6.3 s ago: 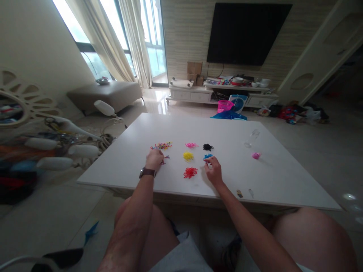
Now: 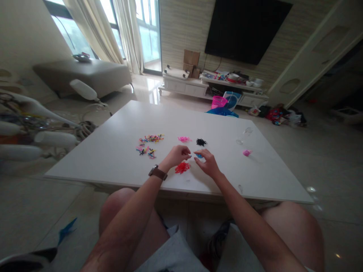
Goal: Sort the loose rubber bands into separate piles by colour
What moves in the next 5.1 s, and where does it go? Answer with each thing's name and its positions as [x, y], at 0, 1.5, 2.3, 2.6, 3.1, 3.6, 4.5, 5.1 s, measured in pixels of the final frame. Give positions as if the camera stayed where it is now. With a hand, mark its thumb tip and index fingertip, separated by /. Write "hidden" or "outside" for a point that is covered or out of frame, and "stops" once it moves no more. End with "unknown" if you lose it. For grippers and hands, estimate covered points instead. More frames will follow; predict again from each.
left hand: [190, 157]/[191, 156] [147, 151]/[149, 148] unknown
right hand: [196, 158]/[193, 154] [208, 155]/[209, 156] stops

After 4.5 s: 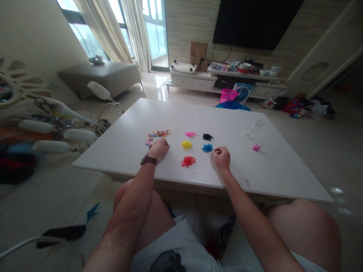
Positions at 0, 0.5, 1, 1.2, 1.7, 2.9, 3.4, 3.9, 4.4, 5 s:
small bunch of mixed rubber bands: hidden [161, 140] [163, 140] [162, 137] [187, 139] [198, 153] [189, 146] [189, 155] [192, 159] hidden
left hand: [166, 149]/[167, 149] [161, 144]/[162, 142] [162, 144]/[164, 141] [162, 139]/[164, 137] [186, 141]/[187, 139] [196, 155]/[199, 156] [188, 148]/[189, 148] [188, 156]/[189, 157] [191, 160]/[193, 161] [158, 147]/[160, 145]
right hand: [215, 152]/[214, 153] [215, 152]/[214, 152] [215, 152]/[214, 153] [214, 152]/[214, 153] [214, 153]/[214, 153] [208, 153]/[206, 154] [213, 147]/[212, 148] [215, 151]/[214, 151] stops

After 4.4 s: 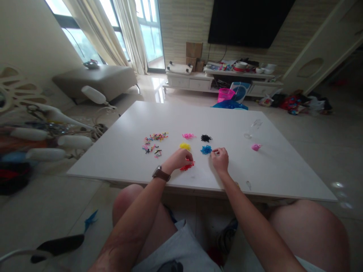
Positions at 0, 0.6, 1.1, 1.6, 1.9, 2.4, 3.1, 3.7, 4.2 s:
red rubber band: hidden hidden hidden hidden [164, 149] [176, 148] [194, 156] [196, 158] [189, 158]
left hand: [191, 163]/[193, 164] [156, 150]/[158, 148] unknown
right hand: [214, 153]/[213, 153] [214, 153]/[213, 153] [213, 153]/[212, 153] [213, 153]/[212, 154] [213, 153]/[212, 154] [213, 153]/[211, 153] [198, 159]/[198, 156] [199, 159]/[198, 158] [203, 156]/[202, 156]

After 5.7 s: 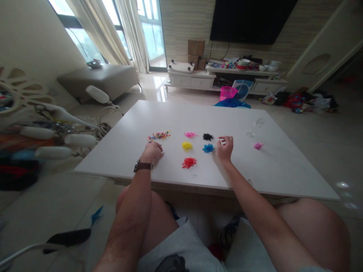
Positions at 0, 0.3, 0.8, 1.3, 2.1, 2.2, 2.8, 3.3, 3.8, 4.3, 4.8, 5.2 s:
yellow rubber band: hidden hidden hidden hidden [170, 149] [181, 149] [198, 155] stops
left hand: [160, 156]/[162, 153] [159, 156]/[161, 153] [160, 148]/[161, 148] unknown
right hand: [220, 142]/[218, 139] [216, 149]/[213, 147] [216, 150]/[213, 147] [215, 150]/[213, 148] [215, 150]/[212, 150] [213, 150]/[211, 149] [200, 156]/[198, 155] [202, 157]/[200, 158] [203, 156]/[202, 157] stops

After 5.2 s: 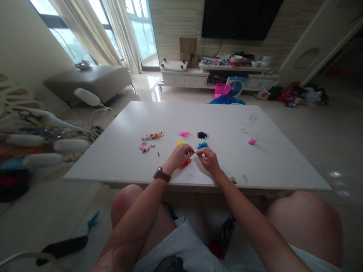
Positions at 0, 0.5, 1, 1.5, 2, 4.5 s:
black rubber band: [196, 153] [207, 136] [206, 137] [208, 138] hidden hidden
yellow rubber band: [193, 153] [178, 143] [178, 143] [178, 143] [178, 144] hidden
left hand: [192, 154]/[194, 154] [178, 142]/[180, 143] stops
right hand: [198, 154]/[197, 155] [210, 136]/[209, 137] [208, 135]/[207, 136] [211, 138]/[210, 139] [211, 138]/[209, 139] [194, 148]/[193, 149]

